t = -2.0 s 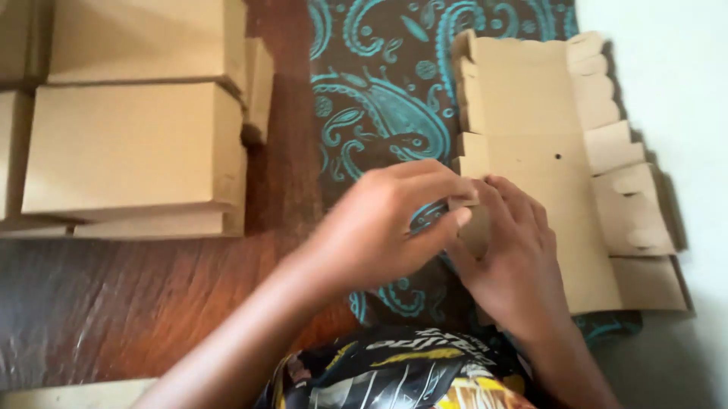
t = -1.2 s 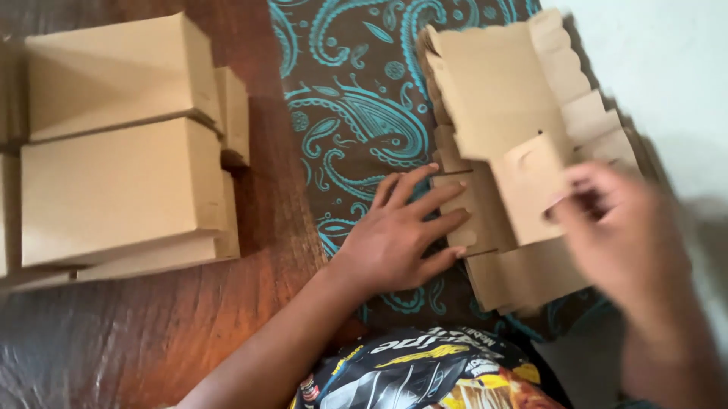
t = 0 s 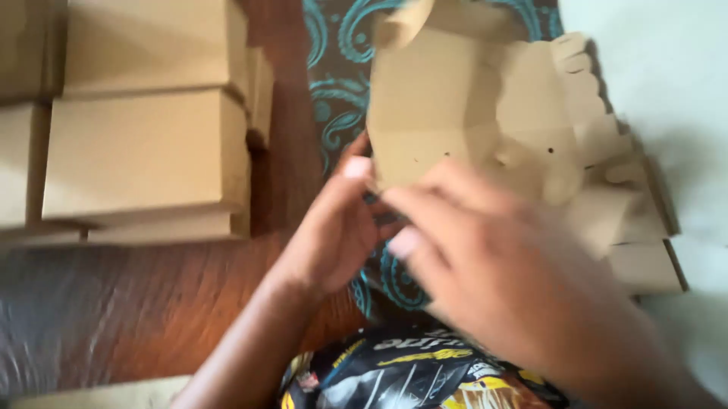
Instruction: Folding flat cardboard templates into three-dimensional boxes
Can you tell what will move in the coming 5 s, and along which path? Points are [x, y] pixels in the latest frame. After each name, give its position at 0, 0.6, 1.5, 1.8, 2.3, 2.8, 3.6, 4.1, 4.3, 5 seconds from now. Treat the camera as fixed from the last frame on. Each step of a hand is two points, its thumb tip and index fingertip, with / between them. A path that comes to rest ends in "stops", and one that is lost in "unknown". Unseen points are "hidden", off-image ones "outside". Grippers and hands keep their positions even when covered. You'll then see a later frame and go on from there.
brown die-cut cardboard box template: [449, 142] [426, 189] [410, 179] [438, 183] [477, 197] [471, 202] [448, 194] [421, 194] [418, 194] [451, 185]
left hand: [362, 168]/[385, 132] [350, 193]/[361, 110] [360, 201]/[345, 134] [433, 131]/[426, 50] [534, 58]/[511, 65] [522, 58]/[523, 47] [485, 102]/[500, 86] [482, 119]/[516, 97] [473, 135]/[523, 101] [481, 134]/[527, 87]
right hand: [420, 239]/[392, 191] [497, 51]/[497, 39] [463, 52]/[447, 39] [499, 68]/[482, 15] [508, 99]/[538, 53] [515, 120]/[504, 123] [498, 106]/[524, 85] [510, 96]/[534, 81] [524, 96]/[538, 71] [585, 75]/[614, 68]

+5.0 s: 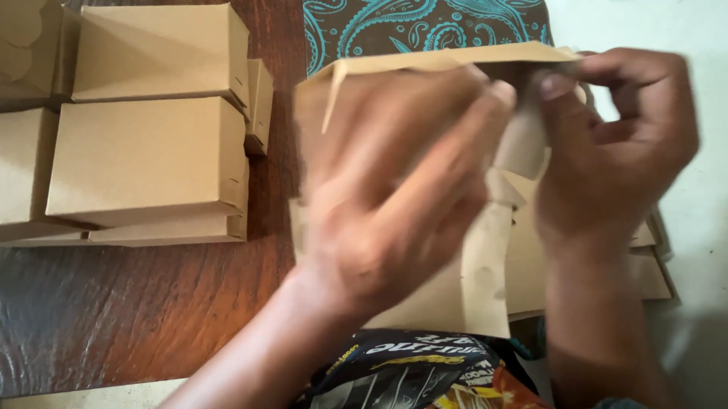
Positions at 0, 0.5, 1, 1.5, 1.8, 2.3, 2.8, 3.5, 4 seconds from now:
brown die-cut cardboard box template: [427, 182] [416, 189] [416, 201] [430, 200] [428, 199] [429, 196] [425, 190] [388, 183] [392, 178]
left hand: [448, 131]/[488, 87] [347, 106]/[346, 100] [403, 135]/[400, 133] [414, 142]/[416, 140] [407, 154]/[409, 148] [403, 150]/[427, 147] [413, 168]/[385, 166] [342, 107]/[317, 90] [446, 184]/[447, 142]
right hand: [556, 82]/[581, 75] [585, 99]/[629, 78] [444, 141]/[472, 122] [474, 158]/[486, 147] [466, 161]/[492, 149] [486, 153]/[503, 138] [454, 171]/[477, 147] [467, 188]/[459, 135] [475, 218]/[480, 184]

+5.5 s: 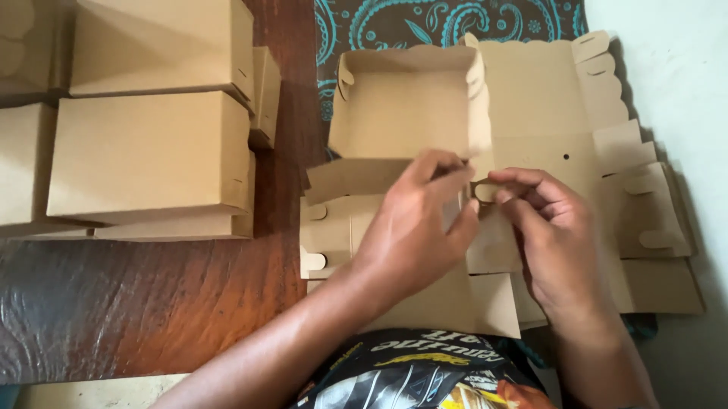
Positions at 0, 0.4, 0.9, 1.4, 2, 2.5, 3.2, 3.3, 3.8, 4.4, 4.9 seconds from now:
brown die-cut cardboard box template: [404, 176] [412, 181] [412, 181] [411, 181] [404, 179] [406, 179] [471, 160] [470, 160] [480, 160] [477, 162] [462, 170]
left hand: [471, 201]/[473, 171] [482, 224]/[489, 184] [480, 226]/[488, 186] [476, 222]/[485, 186] [475, 222]/[486, 186] [473, 223]/[486, 186] [358, 191]/[333, 134] [363, 190]/[348, 149] [365, 184]/[360, 151] [365, 169]/[349, 165] [381, 181]/[369, 171]
right hand: [497, 196]/[491, 175] [490, 187]/[501, 163] [484, 189]/[503, 168] [495, 185]/[499, 177] [489, 183]/[504, 179] [479, 184]/[483, 183] [564, 183]/[576, 172] [559, 184]/[572, 173] [392, 177]/[407, 135] [418, 170]/[423, 145] [399, 189]/[399, 175]

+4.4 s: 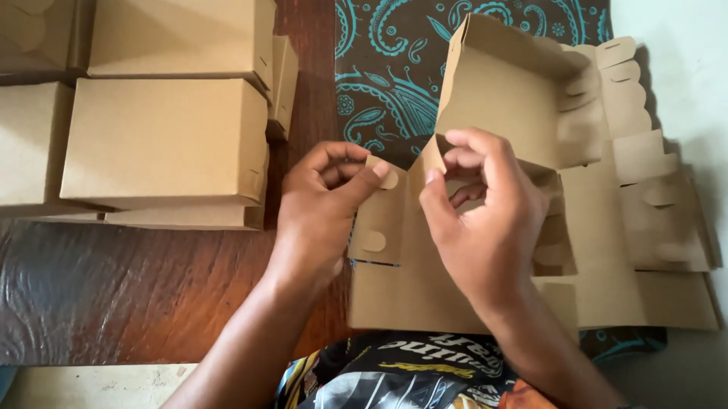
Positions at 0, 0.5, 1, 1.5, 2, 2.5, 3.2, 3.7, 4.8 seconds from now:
brown die-cut cardboard box template: [500, 165] [484, 172] [478, 172] [474, 171] [468, 175] [467, 178] [467, 176] [468, 174] [461, 178]
left hand: [383, 166]/[367, 161] [399, 179]/[387, 168] [393, 176]/[382, 165] [386, 174]/[377, 165] [383, 177]/[374, 167] [379, 177]/[370, 169] [388, 183]/[378, 169] stops
right hand: [439, 170]/[448, 145] [418, 188]/[419, 173] [413, 191]/[415, 175] [411, 190]/[407, 177] [407, 191]/[403, 181] [401, 194]/[401, 184] [407, 189]/[402, 175] [403, 191]/[399, 179] [389, 197]/[396, 184]

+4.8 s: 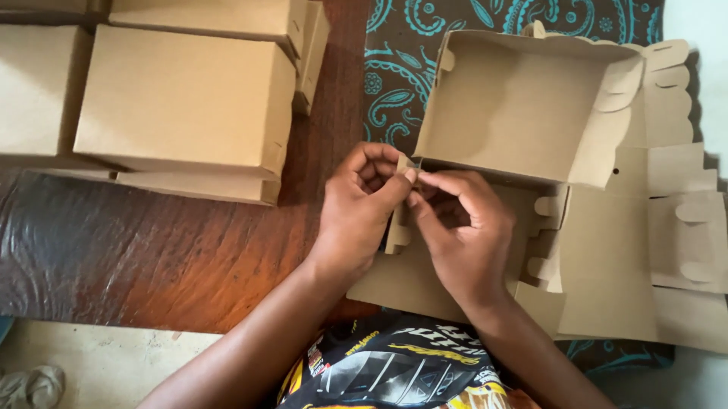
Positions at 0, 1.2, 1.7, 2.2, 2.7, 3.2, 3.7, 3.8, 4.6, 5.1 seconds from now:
left hand: [408, 173]/[401, 159] [413, 180]/[403, 173] [427, 185]/[411, 176] [551, 346]/[555, 331] [540, 328]/[560, 305] [551, 350]/[560, 307] [565, 351]/[557, 320] [564, 349]/[557, 319] [551, 360]/[544, 321] [547, 349]/[539, 321]
right hand: [413, 188]/[422, 175] [429, 226]/[427, 179] [553, 239]/[549, 217] [554, 237]/[556, 187] [553, 246]/[562, 186] [568, 241]/[568, 186] [563, 240]/[556, 201] [562, 240]/[555, 201] [556, 240]/[548, 202] [568, 232]/[557, 212]

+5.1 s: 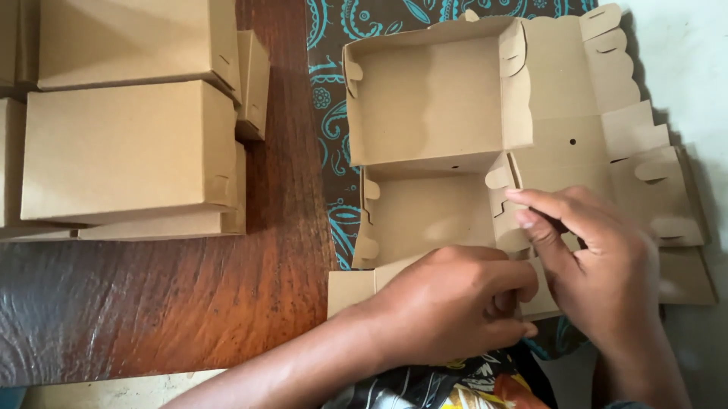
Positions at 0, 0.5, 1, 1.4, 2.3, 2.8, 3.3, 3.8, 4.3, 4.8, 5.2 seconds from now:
brown die-cut cardboard box template: [436, 167] [433, 171] [447, 167] [440, 168] [440, 168] [439, 168] [463, 167] [452, 169] [452, 170] [462, 169] [443, 164]
left hand: [523, 331]/[510, 304] [511, 260]/[508, 254] [508, 263]/[514, 244] [517, 266]/[510, 247] [514, 268]/[522, 248] [513, 264]/[522, 239] [388, 246]/[353, 243] [369, 271]/[341, 283] [369, 245]/[360, 263] [373, 233]/[376, 244] [363, 225]/[364, 242]
right hand: [525, 212]/[511, 194] [518, 238]/[509, 203] [518, 239]/[529, 195] [531, 236]/[543, 215] [529, 243]/[538, 220] [518, 245]/[521, 242] [550, 236]/[556, 212] [375, 305]/[396, 283] [397, 295]/[412, 303] [397, 248]/[392, 247] [375, 251]/[371, 226]

